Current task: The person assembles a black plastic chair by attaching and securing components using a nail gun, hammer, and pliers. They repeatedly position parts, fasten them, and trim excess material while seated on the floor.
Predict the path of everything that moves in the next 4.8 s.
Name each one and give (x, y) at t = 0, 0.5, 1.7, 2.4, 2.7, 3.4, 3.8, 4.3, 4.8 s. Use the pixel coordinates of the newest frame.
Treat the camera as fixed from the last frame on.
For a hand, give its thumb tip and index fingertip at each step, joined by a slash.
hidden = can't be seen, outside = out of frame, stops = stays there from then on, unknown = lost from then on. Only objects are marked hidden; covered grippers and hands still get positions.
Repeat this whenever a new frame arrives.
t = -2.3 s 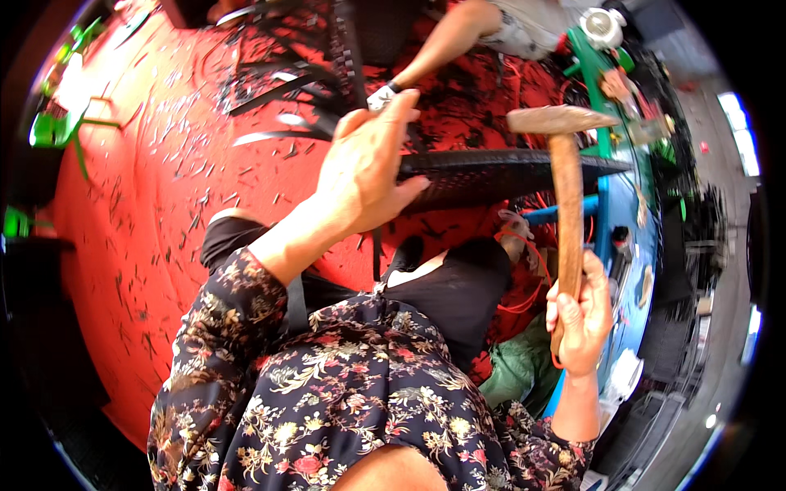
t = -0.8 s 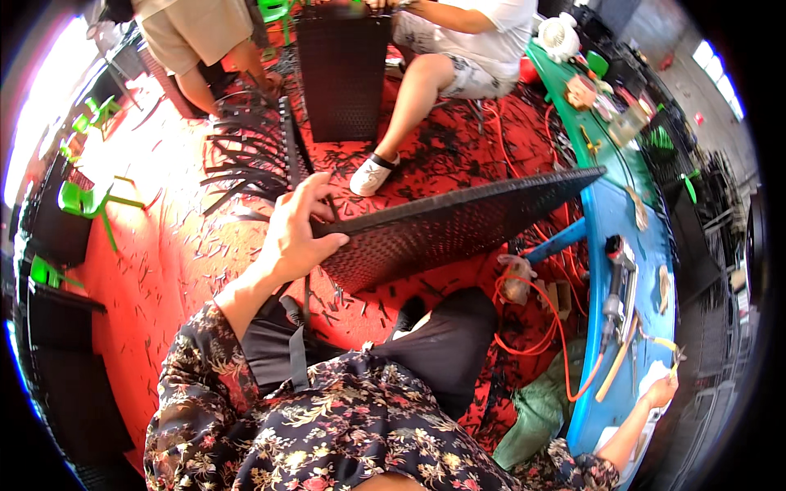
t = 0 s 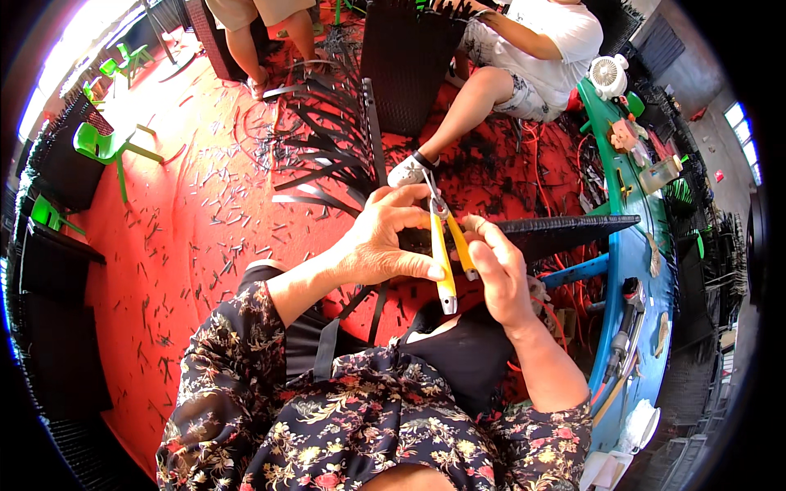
yellow-handled cutting pliers: (447, 243) (497, 224) (465, 230) (635, 344) (637, 399) (612, 408) stops
black woven chair frame: (522, 238) (451, 248) (441, 254) (457, 246) (457, 246) (444, 250) (446, 250) (441, 251) (525, 238)
left hand: (437, 285)/(437, 226) (410, 209)/(416, 170) (415, 222)/(417, 218) (426, 371)/(437, 363) (351, 335)/(358, 327) (370, 329)/(378, 314) (426, 224)/(446, 216) (418, 236)/(421, 223) (425, 239)/(416, 229)
right hand: (460, 251)/(467, 219) (488, 265)/(496, 214) (502, 238)/(489, 206) (635, 333)/(634, 333) (634, 391)/(636, 402) (434, 238)/(436, 207) (439, 210)/(437, 205) (439, 222)/(442, 231) (434, 238)/(450, 247)

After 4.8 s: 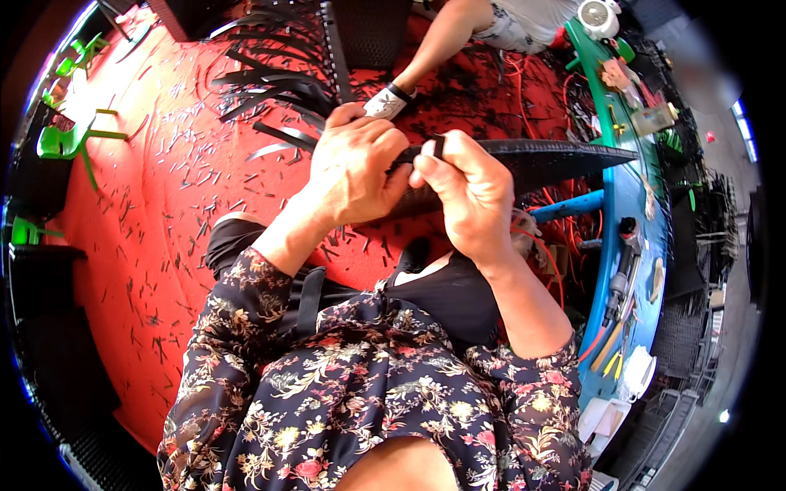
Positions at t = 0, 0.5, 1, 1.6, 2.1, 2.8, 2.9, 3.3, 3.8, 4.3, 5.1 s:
black woven chair frame: (522, 166) (440, 172) (437, 187) (455, 178) (454, 187) (428, 187) (429, 189) (431, 178) (442, 174) stops
left hand: (404, 168)/(393, 156) (400, 168)/(393, 151) (417, 183)/(413, 165) (429, 186)/(419, 166) (424, 186)/(412, 165) (403, 165)/(406, 146) (403, 170)/(405, 147) (409, 171)/(404, 151) (407, 173)/(400, 156) (407, 178)/(405, 158) (402, 174)/(419, 145)
right hand: (415, 163)/(435, 173) (434, 152)/(433, 132) (427, 161)/(431, 150) (438, 158)/(444, 157) (425, 158)/(430, 151) (441, 146)/(433, 160) (449, 134)/(437, 148) (462, 132)/(455, 147) (413, 83)/(413, 104) (386, 107)/(399, 112) (384, 134)/(379, 136)

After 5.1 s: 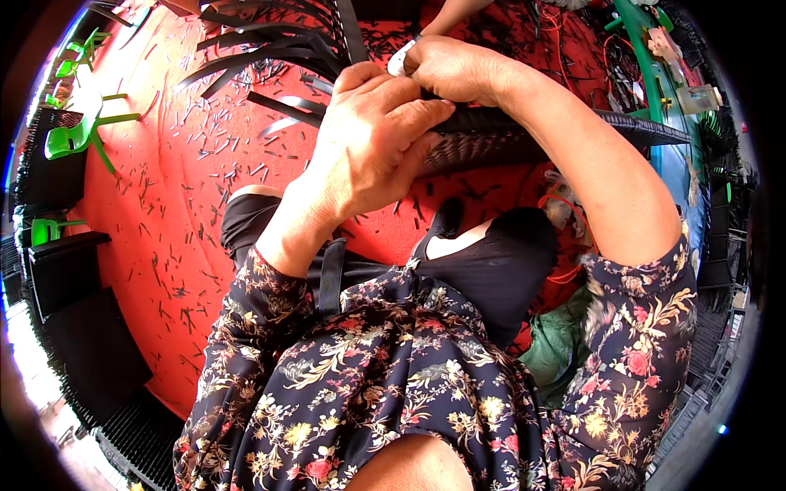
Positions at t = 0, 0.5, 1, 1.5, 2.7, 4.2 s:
black woven chair frame: (479, 137) (481, 137) (475, 136) (481, 138) (481, 137) (499, 168)
left hand: (430, 140)/(449, 106) (429, 132)/(440, 103) (430, 128)/(444, 100) (430, 131)/(445, 103) (430, 160)/(454, 117) (438, 190)/(464, 158)
right hand: (408, 91)/(403, 93) (396, 68)/(410, 67) (405, 66)/(409, 65) (405, 58)/(402, 47) (441, 114)/(422, 108) (454, 167)/(432, 164)

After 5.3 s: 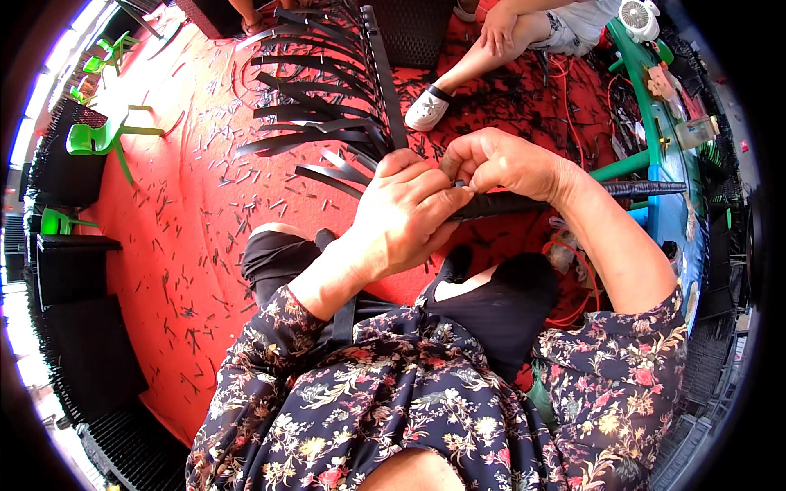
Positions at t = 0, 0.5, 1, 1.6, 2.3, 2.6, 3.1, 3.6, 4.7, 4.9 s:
black woven chair frame: (494, 204) (458, 196) (463, 202) (464, 203) (469, 199) (485, 200) (499, 197) (478, 198) (522, 201) (479, 189)
left hand: (451, 225)/(468, 192) (445, 200)/(457, 170) (450, 195)/(455, 167) (459, 198)/(458, 170) (461, 215)/(457, 172) (465, 217)/(454, 187) (458, 210)/(456, 180) (445, 194)/(445, 167) (400, 188)/(397, 163) (419, 193)/(417, 153)
right hand: (473, 189)/(444, 189) (466, 200)/(464, 185) (466, 200)/(475, 187) (471, 192)/(474, 186) (463, 186)/(462, 173) (453, 184)/(454, 181) (443, 177)/(441, 180) (483, 167)/(489, 142) (647, 284)/(651, 290) (653, 290)/(661, 285)

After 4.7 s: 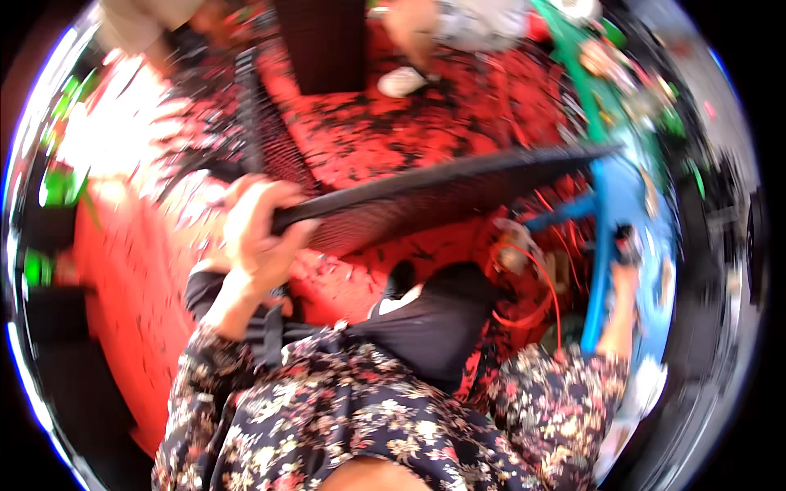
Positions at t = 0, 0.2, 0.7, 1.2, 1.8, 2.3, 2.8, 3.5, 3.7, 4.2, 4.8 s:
yellow-handled cutting pliers: (625, 356) (625, 356) (625, 356) (625, 356) (625, 356) (625, 356) (625, 356) (626, 352) (626, 357) (610, 376) (569, 211)
gray pneumatic nail gun: (626, 249) (624, 242) (464, 253) (367, 271) (301, 271) (449, 284) (634, 246) (615, 250) stops
black woven chair frame: (424, 206) (405, 199) (439, 190) (335, 200) (335, 203) (447, 194) (419, 182) (416, 175) (416, 175) (416, 192) (403, 201)
left hand: (302, 220)/(290, 198) (316, 221)/(299, 186) (362, 211)/(346, 166) (373, 215)/(359, 169) (381, 222)/(361, 164) (367, 212)/(346, 162) (281, 207)/(261, 159) (240, 203)/(230, 146) (242, 197)/(235, 141) (298, 214)/(290, 152) (313, 196)/(312, 156)
right hand: (609, 254)/(615, 259) (615, 258)/(624, 252) (499, 339)/(509, 322) (460, 351)/(471, 316) (473, 340)/(477, 335) (565, 288)/(564, 265) (606, 255)/(623, 246) (630, 342)/(636, 345) (616, 360)/(629, 367) (607, 375)/(614, 378) (571, 232)/(585, 193)

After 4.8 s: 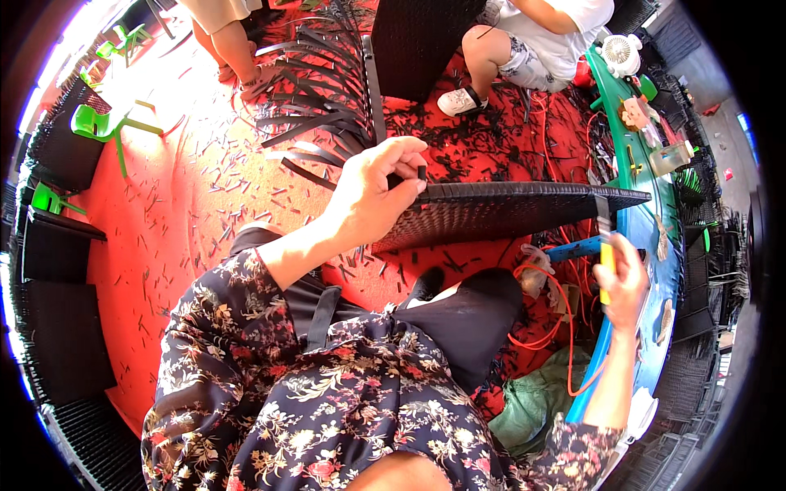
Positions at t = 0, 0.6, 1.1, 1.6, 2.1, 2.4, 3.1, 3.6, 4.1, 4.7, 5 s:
yellow-handled cutting pliers: (605, 249) (470, 200) (469, 198) (625, 342) (620, 351) (615, 360) (585, 405) (585, 405) hidden hidden hidden
black woven chair frame: (461, 212) (444, 220) (441, 219) (461, 212) (461, 212) (461, 212) (462, 215) (467, 217) (478, 217) (474, 221) (469, 217)
left hand: (410, 182)/(419, 147) (413, 179)/(422, 164) (414, 181)/(417, 164) (391, 282)/(400, 278) (387, 290)/(393, 280) (423, 320)/(432, 307) (432, 204)/(431, 184) (439, 216)/(428, 196) (434, 218)/(432, 198) (430, 224)/(438, 195) (423, 218)/(439, 191)
right hand: (601, 269)/(617, 239) (498, 229)/(498, 179) (496, 225)/(490, 186) (625, 328)/(623, 330) (622, 313)/(633, 304) (434, 178)/(436, 153) (460, 172)/(452, 179) (477, 166)/(472, 195) (411, 127)/(438, 139) (401, 150)/(422, 156) (404, 164)/(419, 166)

